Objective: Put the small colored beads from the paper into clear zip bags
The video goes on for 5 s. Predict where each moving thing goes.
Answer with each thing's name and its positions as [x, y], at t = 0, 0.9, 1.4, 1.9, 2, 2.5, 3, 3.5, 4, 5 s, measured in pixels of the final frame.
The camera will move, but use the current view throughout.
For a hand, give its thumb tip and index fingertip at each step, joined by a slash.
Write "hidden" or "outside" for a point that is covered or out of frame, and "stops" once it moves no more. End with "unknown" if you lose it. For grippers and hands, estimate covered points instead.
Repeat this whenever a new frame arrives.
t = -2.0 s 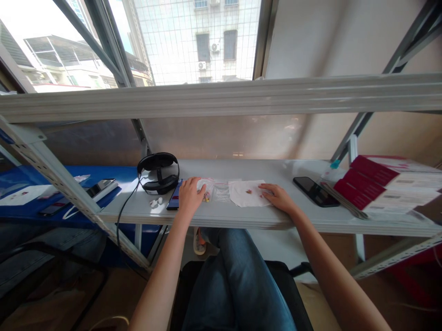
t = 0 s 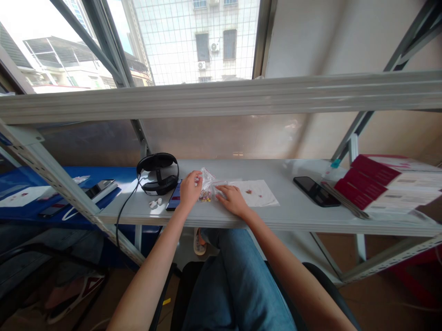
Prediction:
small clear zip bag: [206, 180] [229, 175] [228, 178] [227, 180] [227, 180] [229, 180] [230, 179] [230, 180] [234, 177] [259, 170]
left hand: [201, 178]/[203, 174] [231, 178]/[223, 169] [236, 180]/[235, 180] [234, 181]/[235, 181] [234, 181]/[235, 182] [235, 183]/[235, 184] [233, 184]/[234, 184] [234, 183]/[234, 184] [233, 183]/[232, 179] [234, 178]/[232, 176]
right hand: [217, 194]/[215, 188] [244, 174]/[241, 172] [235, 182]/[233, 177] [236, 183]/[232, 179] [236, 183]/[233, 180] [238, 183]/[236, 184] [244, 181]/[242, 180] [241, 183]/[240, 179] [241, 179]/[240, 182] [267, 172]/[257, 171]

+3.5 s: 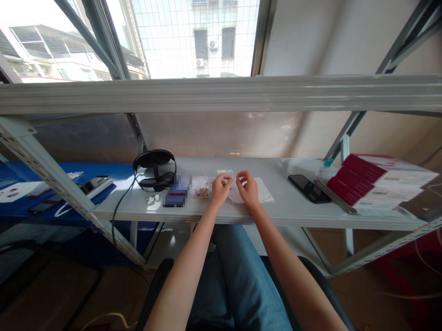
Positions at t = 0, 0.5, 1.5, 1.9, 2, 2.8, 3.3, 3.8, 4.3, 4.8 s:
small clear zip bag: [227, 177] [231, 174] [256, 168] [251, 167] [247, 169] [241, 175] [238, 172] [225, 168] [229, 185] [224, 173]
left hand: [231, 179]/[231, 181] [230, 179]/[229, 176] [231, 175]/[229, 173] [232, 176]/[227, 168] [236, 180]/[229, 166] [242, 185]/[237, 171] [236, 181]/[232, 170] [226, 176]/[221, 165] [237, 189]/[217, 179] [250, 192]/[227, 176]
right hand: [238, 180]/[237, 176] [239, 176]/[237, 179] [264, 169]/[254, 168] [259, 169]/[251, 170] [258, 169]/[248, 170] [250, 170]/[242, 176] [251, 167]/[252, 179] [243, 179]/[246, 187] [243, 180]/[246, 186] [232, 174]/[229, 173]

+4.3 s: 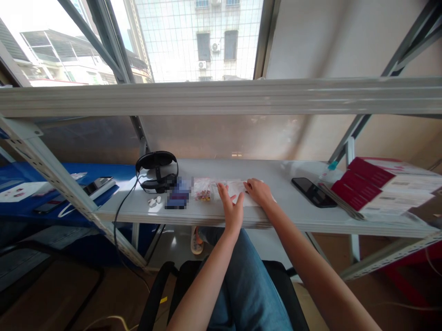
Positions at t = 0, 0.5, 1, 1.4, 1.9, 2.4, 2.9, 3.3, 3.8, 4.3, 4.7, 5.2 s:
small clear zip bag: [232, 188] [227, 175] [221, 183] [219, 185] [221, 185] hidden hidden hidden hidden hidden hidden hidden
small clear zip bag: [202, 188] [202, 188] [202, 188] [202, 188] [203, 186] [231, 175] [228, 179] [227, 178] [229, 179] stops
left hand: [240, 192]/[220, 181] [253, 195]/[229, 178] [214, 198]/[215, 192] [205, 193]/[204, 190] [202, 190]/[205, 190] [221, 170]/[222, 170] [234, 178]/[233, 178] [235, 179]/[235, 180] [234, 180]/[234, 182] [233, 178]/[230, 176] [229, 177]/[227, 173] [231, 177]/[230, 172]
right hand: [245, 182]/[248, 188] [234, 176]/[231, 175] [227, 181]/[225, 179] [227, 182]/[226, 181] [239, 179]/[237, 179] [243, 175]/[239, 178] [239, 180]/[239, 181] [236, 182]/[235, 183] [245, 180]/[243, 182] [247, 178]/[247, 175] [244, 177]/[240, 179] [243, 175]/[235, 181]

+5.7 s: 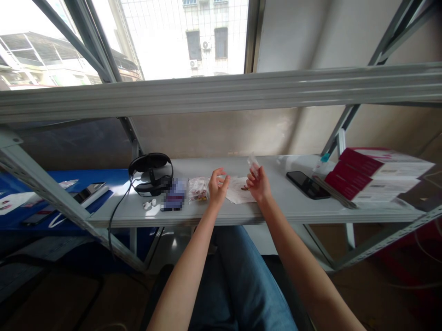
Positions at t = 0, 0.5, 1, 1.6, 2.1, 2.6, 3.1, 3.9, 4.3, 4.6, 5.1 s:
small clear zip bag: [253, 165] [236, 173] [231, 176] [222, 168] [222, 167] [232, 168] [219, 175] [218, 186] stops
left hand: [229, 176]/[223, 170] [227, 174]/[222, 168] [228, 177]/[228, 175] [220, 175]/[219, 169] [220, 176]/[219, 169] [236, 183]/[230, 166] [219, 176]/[215, 167] [222, 186]/[224, 180] [221, 185]/[223, 177] [215, 182]/[215, 173] [201, 191]/[200, 189]
right hand: [262, 165]/[250, 166] [245, 169]/[246, 182] [239, 171]/[244, 183] [237, 177]/[240, 184] [236, 182]/[238, 185] [240, 170]/[237, 174] [228, 176]/[227, 182] [224, 183]/[223, 184] [225, 182]/[224, 181] [227, 177]/[226, 176] [233, 174]/[231, 171]

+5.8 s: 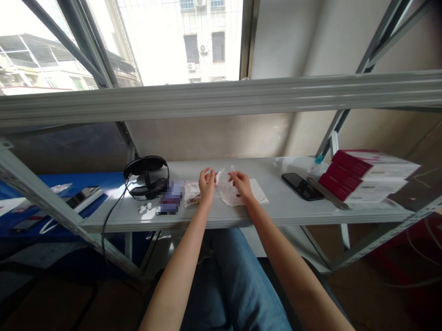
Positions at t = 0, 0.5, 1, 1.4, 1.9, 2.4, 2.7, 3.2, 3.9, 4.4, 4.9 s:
small clear zip bag: [218, 177] [217, 180] [216, 180] [216, 180] [219, 180] [216, 177] [217, 177] [217, 176] [221, 180] [233, 170] [236, 171]
left hand: [216, 171]/[212, 169] [226, 180]/[225, 179] [224, 180]/[225, 181] [225, 182]/[226, 183] [222, 182]/[224, 183] [219, 178]/[221, 179] [215, 178]/[218, 174] [217, 178]/[219, 173] [227, 182]/[222, 172] [227, 181]/[217, 170] [225, 180]/[218, 170]
right hand: [231, 173]/[229, 178] [227, 179]/[226, 179] [225, 181]/[222, 180] [228, 181]/[226, 183] [233, 178]/[231, 181] [229, 179]/[228, 180] [227, 178]/[228, 182] [228, 176]/[227, 182] [228, 177]/[227, 187] [243, 169]/[235, 170] [245, 169]/[239, 176]

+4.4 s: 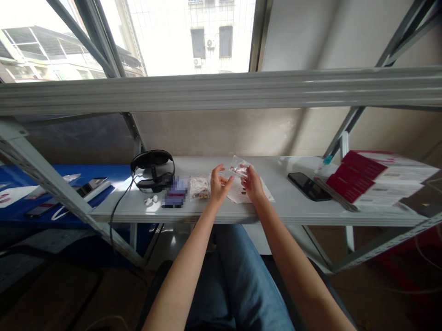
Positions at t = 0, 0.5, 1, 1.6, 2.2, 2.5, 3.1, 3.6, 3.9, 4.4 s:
small clear zip bag: [239, 166] [242, 167] [231, 176] [235, 177] [234, 176] [231, 174] [222, 169] stops
left hand: [233, 177]/[224, 165] [231, 176]/[224, 166] [231, 176]/[232, 173] [230, 176]/[232, 173] [226, 175]/[228, 171] [224, 174]/[223, 169] [221, 174]/[218, 165] stops
right hand: [250, 166]/[241, 166] [252, 166]/[245, 173] [240, 169]/[243, 181] [244, 168]/[248, 179] [243, 168]/[246, 179] [243, 171]/[245, 181] [234, 182]/[236, 186] stops

